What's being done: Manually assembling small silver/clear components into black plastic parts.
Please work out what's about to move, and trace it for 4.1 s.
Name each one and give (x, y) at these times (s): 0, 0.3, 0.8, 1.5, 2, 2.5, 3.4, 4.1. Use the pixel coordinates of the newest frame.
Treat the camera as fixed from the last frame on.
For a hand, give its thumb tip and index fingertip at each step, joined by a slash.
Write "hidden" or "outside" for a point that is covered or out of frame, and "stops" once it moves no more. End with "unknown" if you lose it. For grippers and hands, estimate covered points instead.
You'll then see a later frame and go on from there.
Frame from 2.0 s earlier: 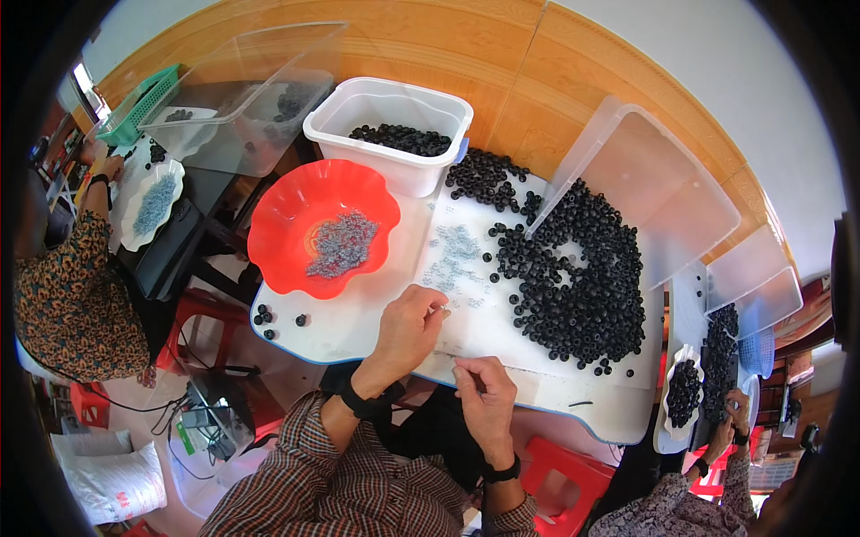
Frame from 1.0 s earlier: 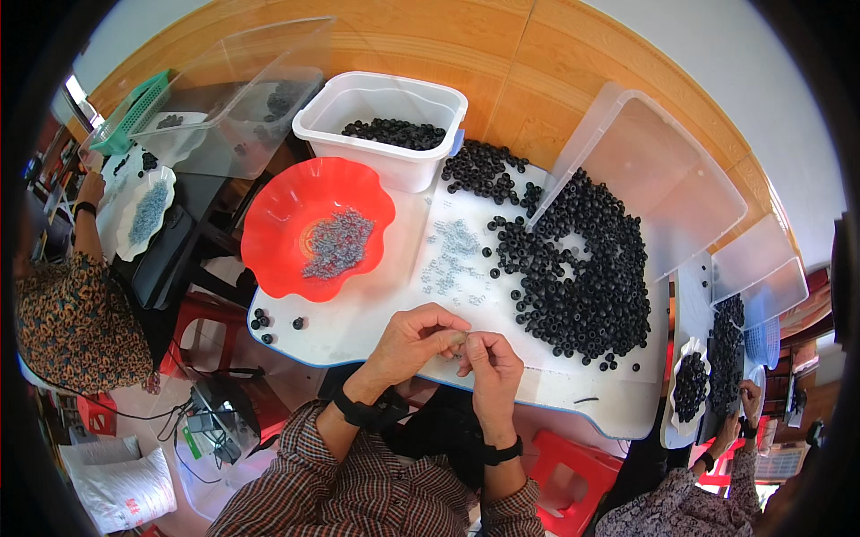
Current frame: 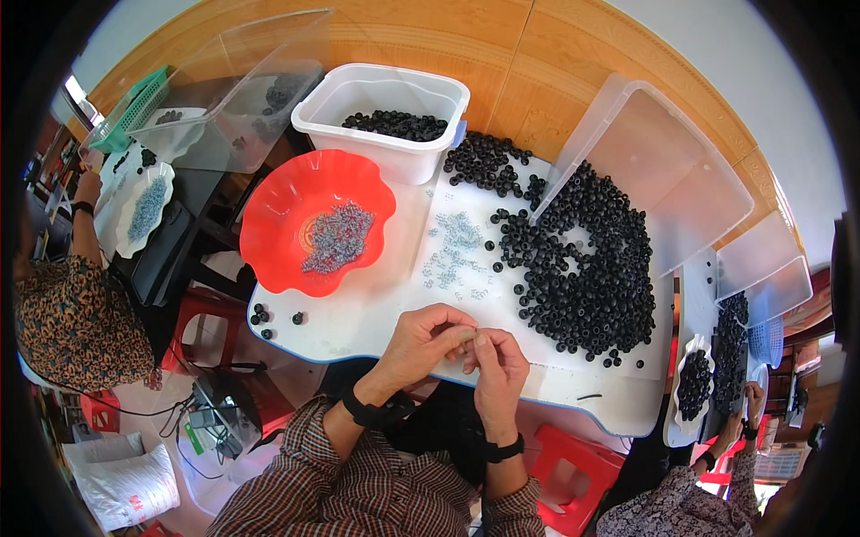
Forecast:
black round plastic cap: (524, 310) (524, 310) (524, 310) (522, 318) (497, 324) (480, 333) (471, 354) (467, 341)
tiny silver spring component: (477, 330) (480, 330) (508, 338) (526, 345) (520, 344) (493, 343) hidden hidden
left hand: (468, 331)/(472, 328) (465, 326)/(467, 328) (463, 305)/(462, 296) (520, 325)/(521, 311) (487, 319)/(500, 315) (469, 328)/(486, 324) (468, 346)/(479, 349) (460, 332)/(476, 333)
right hand: (482, 338)/(473, 336) (481, 340)/(481, 335) (510, 348)/(507, 342) (528, 355)/(525, 348) (521, 354)/(521, 347) (491, 355)/(495, 346) (475, 359)/(482, 359) (488, 343)/(492, 344)

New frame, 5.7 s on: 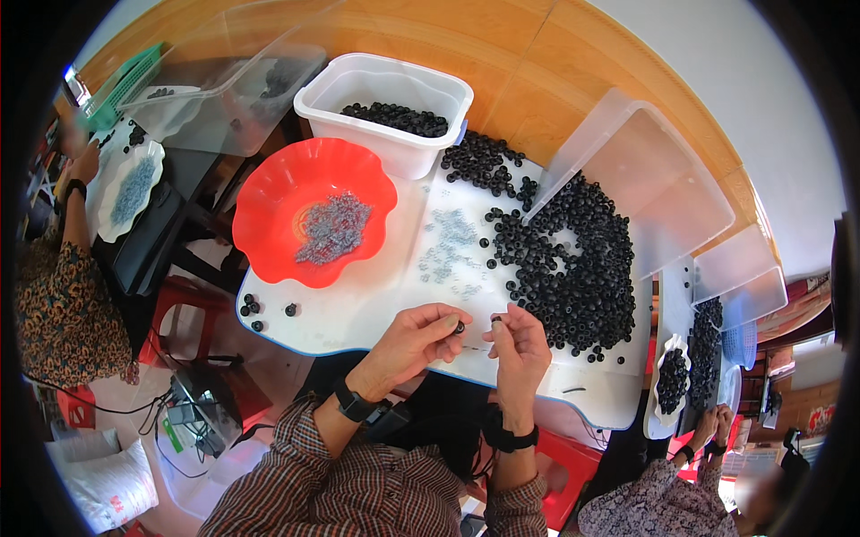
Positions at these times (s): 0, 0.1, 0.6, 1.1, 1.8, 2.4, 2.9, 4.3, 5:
small black plastic insert: (496, 320) (488, 324) (477, 331) (473, 333) (474, 335) (476, 337) (473, 345) hidden hidden
left hand: (450, 318)/(467, 319) (449, 317)/(466, 320) (452, 318)/(467, 319) (457, 322)/(471, 324) (457, 324)/(472, 323) (457, 328)/(472, 324) (458, 335)/(470, 329) (464, 340)/(466, 326) (444, 331)/(464, 329)
right hand: (499, 324)/(504, 314) (492, 331)/(495, 316) (477, 338)/(483, 330) (470, 341)/(479, 331) (472, 341)/(480, 333) (473, 343)/(482, 335) (471, 347)/(479, 340) (465, 348)/(470, 343) (479, 356)/(484, 347)

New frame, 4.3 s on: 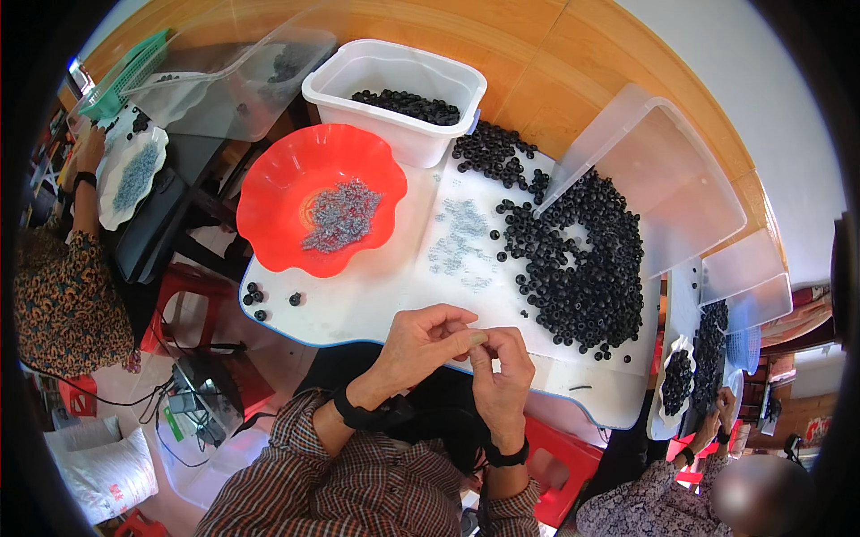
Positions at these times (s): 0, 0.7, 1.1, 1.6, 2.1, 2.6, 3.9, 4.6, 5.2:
black round plastic cap: hidden (465, 334) (459, 329) (448, 265) hidden hidden hidden hidden hidden
tiny silver spring component: hidden hidden hidden hidden hidden hidden (505, 302) (540, 314) (540, 317)
left hand: (473, 334)/(476, 319) (453, 324)/(474, 323) (446, 319)/(467, 317) (439, 243)/(458, 261) (432, 112)/(447, 118) (491, 239)/(490, 237) (497, 302)/(495, 300) (520, 296)/(521, 292) (526, 307)/(525, 299)
right hand: (474, 342)/(479, 337) (488, 350)/(493, 342) (479, 347)/(484, 341) (490, 328)/(493, 320) (489, 319)/(492, 314) (493, 314)/(499, 305) (503, 315)/(507, 300) (535, 326)/(537, 318) (540, 325)/(541, 317)

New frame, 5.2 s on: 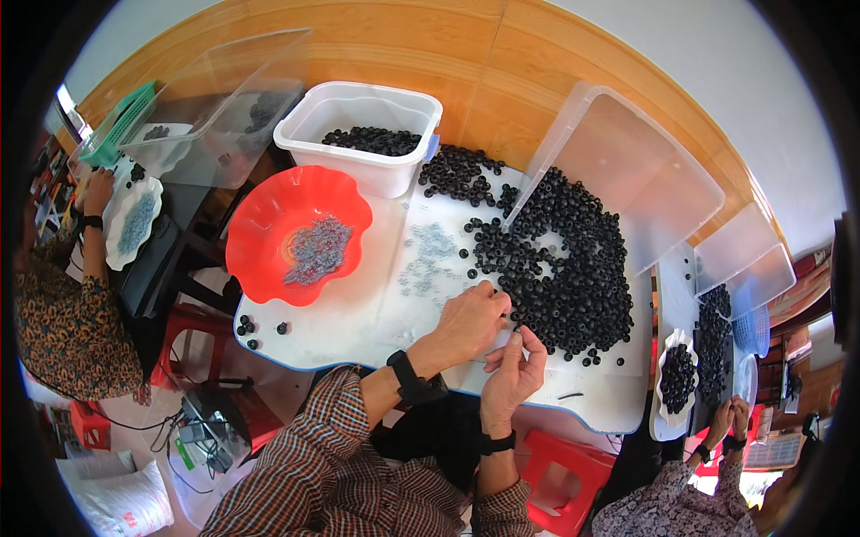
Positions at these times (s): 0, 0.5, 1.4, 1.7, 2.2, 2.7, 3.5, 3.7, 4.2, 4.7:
black round plastic cap: (507, 315) (500, 305) (471, 328) (469, 330) (465, 324) (469, 328) (475, 333) (472, 335) (471, 338) (462, 328)
tiny silver spring component: (517, 329) (512, 327) (485, 333) (485, 334) (487, 333) (481, 334) (477, 337) hidden hidden hidden
left hand: (503, 320)/(502, 312) (488, 310)/(494, 300) (460, 325)/(472, 317) (462, 334)/(474, 319) (453, 323)/(468, 316) (460, 326)/(470, 321) (466, 332)/(472, 328) (464, 331)/(471, 327) (463, 334)/(473, 332) (451, 324)/(465, 319)
right hand: (518, 336)/(519, 329) (508, 338)/(511, 331) (486, 341)/(488, 327) (487, 341)/(490, 328) (485, 343)/(488, 331) (480, 343)/(487, 332) (477, 343)/(482, 328) (477, 344)/(481, 327) (486, 342)/(484, 336) (495, 331)/(502, 319)

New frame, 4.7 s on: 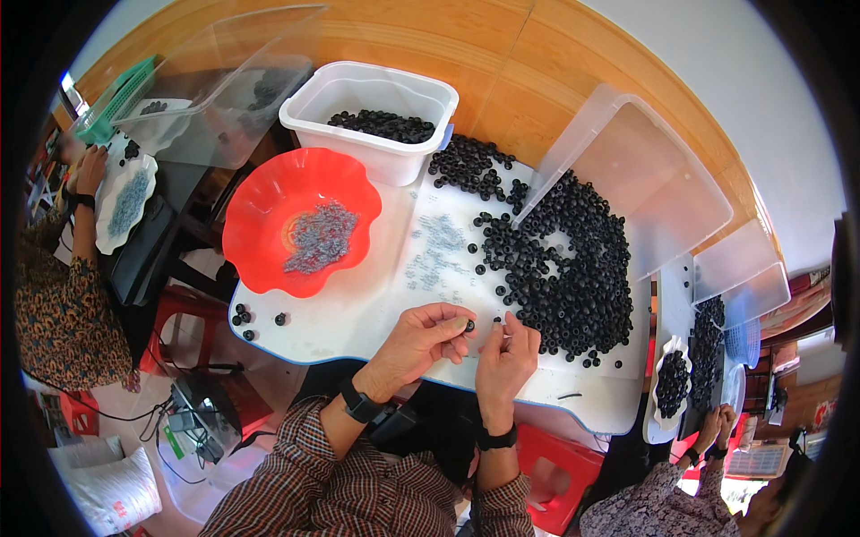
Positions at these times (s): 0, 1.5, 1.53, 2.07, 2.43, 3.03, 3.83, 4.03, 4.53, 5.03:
small black plastic insert: (497, 320) (489, 339) (488, 340) (481, 337) stops
right hand: (499, 328)/(506, 317) (484, 344)/(494, 342) (484, 344)/(493, 342) (480, 347)/(489, 328) (481, 345)/(486, 335) stops

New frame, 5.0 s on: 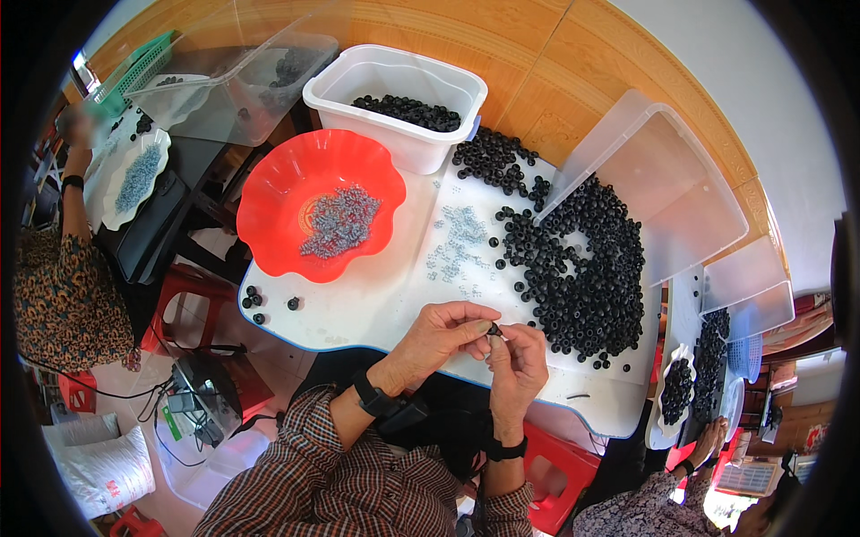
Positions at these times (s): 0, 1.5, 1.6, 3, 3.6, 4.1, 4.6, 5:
black round plastic cap: (492, 329) (492, 330) (486, 329) (468, 315) (475, 322) (490, 333) (492, 333) (489, 326)
left hand: (482, 323)/(497, 317) (485, 324)/(492, 326) (483, 321)/(491, 324) (452, 302)/(476, 303) (469, 316)/(481, 315) (491, 342)/(498, 326) (487, 342)/(499, 325) (491, 334)/(497, 324)

